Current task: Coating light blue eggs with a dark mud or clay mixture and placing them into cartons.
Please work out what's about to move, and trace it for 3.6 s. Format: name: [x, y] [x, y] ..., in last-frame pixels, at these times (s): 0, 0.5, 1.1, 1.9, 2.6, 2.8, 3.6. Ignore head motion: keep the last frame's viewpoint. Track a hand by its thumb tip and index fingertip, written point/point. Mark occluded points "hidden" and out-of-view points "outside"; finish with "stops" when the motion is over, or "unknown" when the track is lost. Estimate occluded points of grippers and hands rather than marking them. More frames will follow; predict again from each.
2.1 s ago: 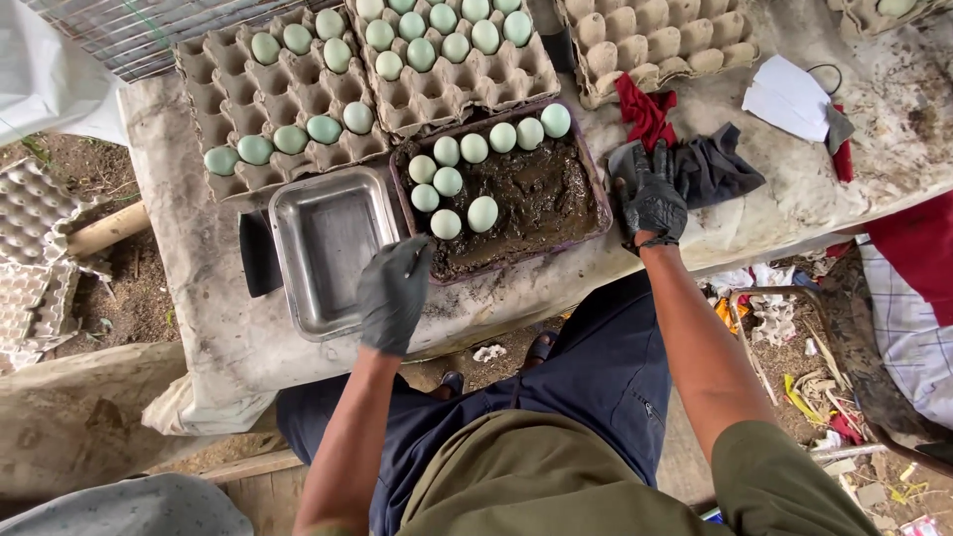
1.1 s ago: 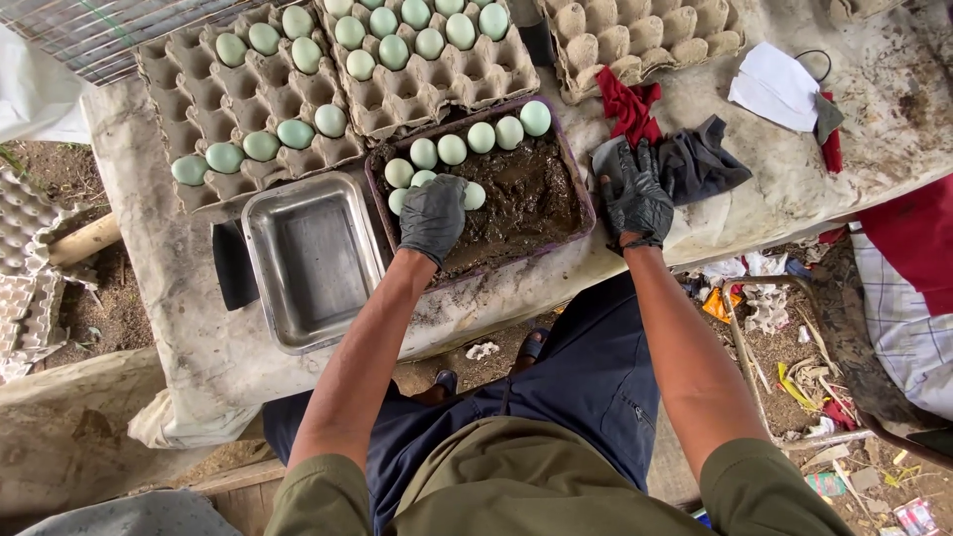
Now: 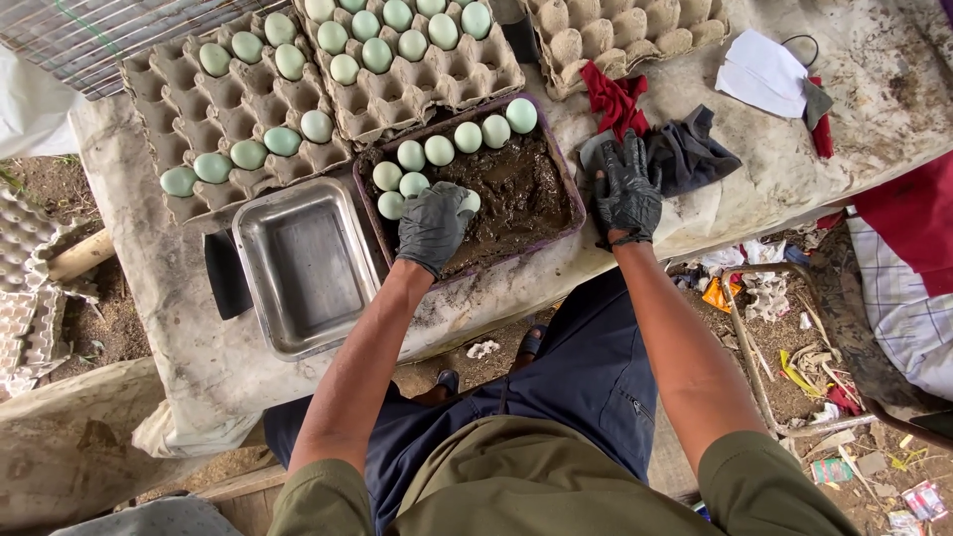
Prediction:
light blue egg: [466, 203] [477, 218] [462, 202] [474, 220] [469, 197] [468, 200] [484, 209]
left hand: [471, 211]/[465, 197] [478, 212]/[473, 203] [468, 208]/[458, 197] [478, 208]/[478, 196] [470, 203]/[450, 192] [469, 205]/[461, 191] [492, 221]/[486, 199]

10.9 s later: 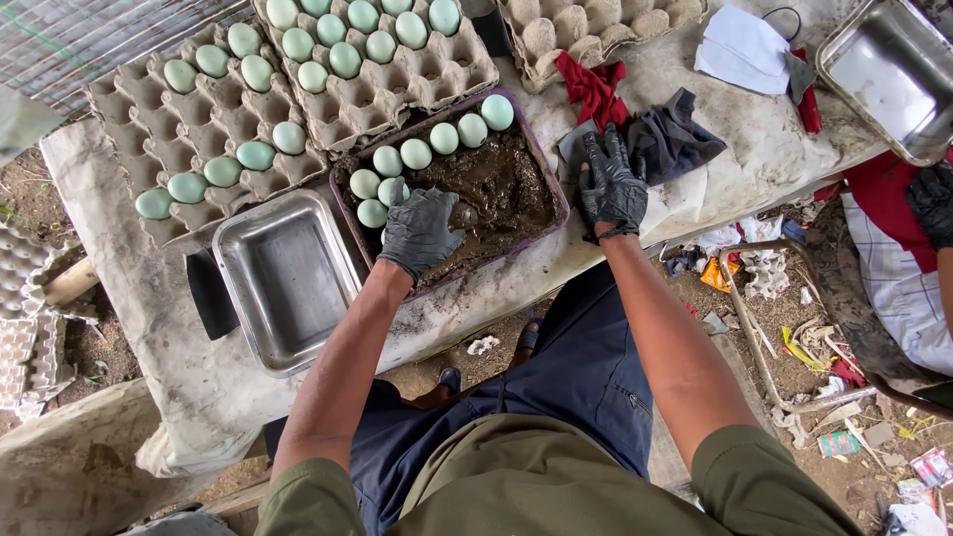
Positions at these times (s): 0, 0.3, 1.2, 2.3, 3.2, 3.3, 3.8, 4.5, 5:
light blue egg: [460, 216] [465, 216] [291, 210] [303, 216] stops
light blue egg: hidden [394, 240] [394, 240] [394, 240] [398, 240] [407, 239] [412, 236] [459, 219] [462, 222]
left hand: [465, 232]/[453, 199] [478, 242]/[453, 199] [343, 202]/[324, 193] [321, 232]/[291, 201] [402, 240]/[395, 230] [409, 242]/[401, 227] [426, 249]/[405, 230] [466, 233]/[457, 198] [468, 238]/[456, 207]

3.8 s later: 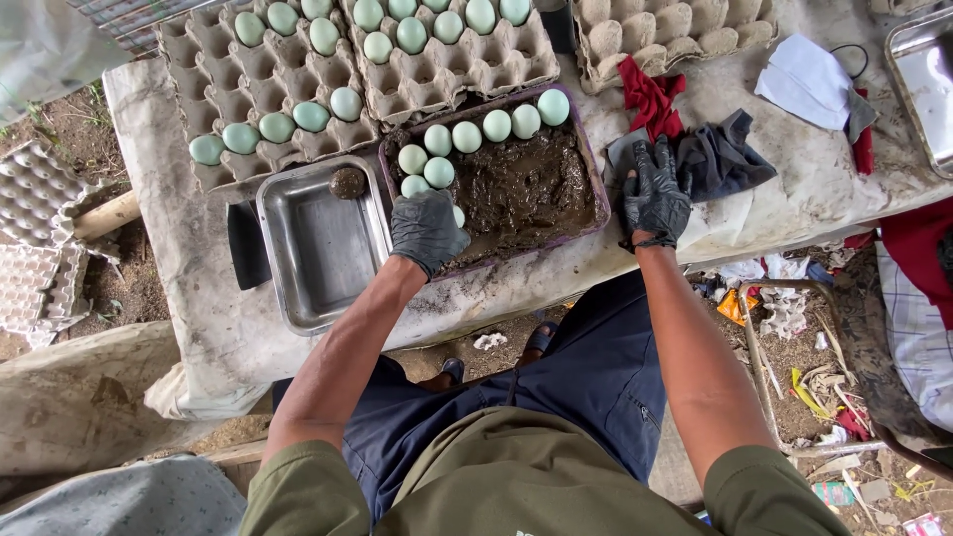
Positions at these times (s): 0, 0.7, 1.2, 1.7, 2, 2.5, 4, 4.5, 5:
light blue egg: [453, 217] [499, 208] [502, 211] [501, 205] [503, 196] [489, 203] [495, 205] [487, 201] [488, 213]
left hand: [460, 233]/[442, 212] [501, 224]/[497, 188] [502, 229]/[495, 196] [508, 221]/[496, 189] [499, 211]/[494, 178] [492, 214]/[471, 201] [500, 224]/[491, 192] [493, 212]/[482, 196] [490, 210]/[471, 203]

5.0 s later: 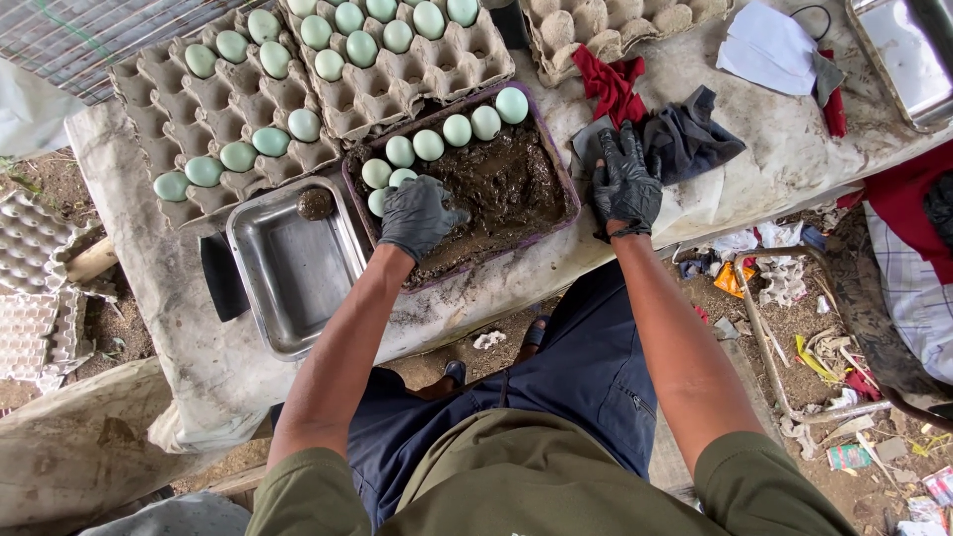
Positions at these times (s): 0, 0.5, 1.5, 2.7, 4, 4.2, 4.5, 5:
light blue egg: [457, 216] [457, 214] [442, 201] [451, 215] [464, 205] stops
left hand: [462, 211]/[443, 206] [462, 212]/[460, 205] [449, 213]/[443, 195] [460, 225]/[446, 204] [483, 216]/[455, 208] [477, 211]/[461, 200] [470, 206]/[459, 198] [487, 216]/[457, 208]

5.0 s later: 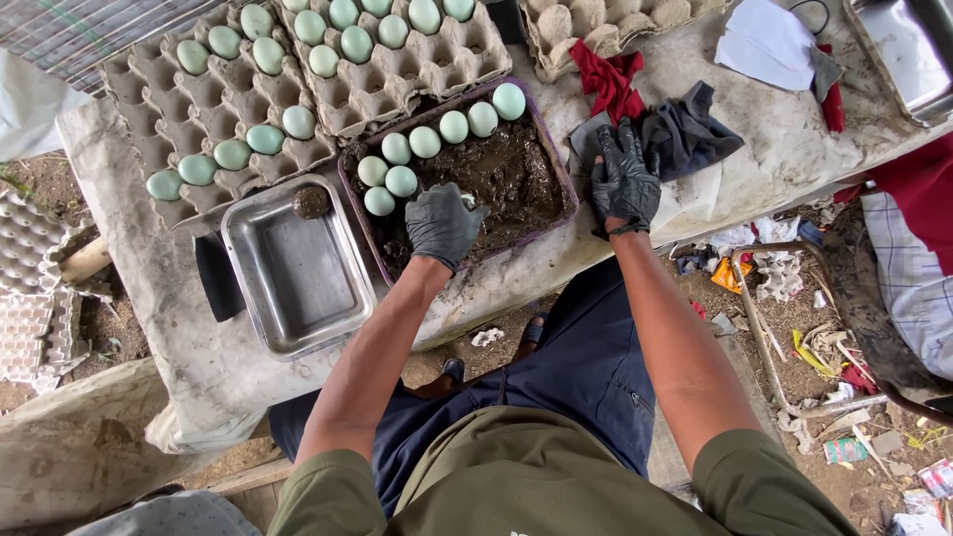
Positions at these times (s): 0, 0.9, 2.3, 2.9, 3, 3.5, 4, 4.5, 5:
left hand: [485, 214]/[455, 207] [480, 220]/[465, 199] [466, 202]/[454, 198] [468, 219]/[456, 201] [461, 219]/[451, 202] [457, 209]/[443, 206] [462, 217]/[459, 194] [465, 232]/[465, 194] [465, 219]/[460, 201]

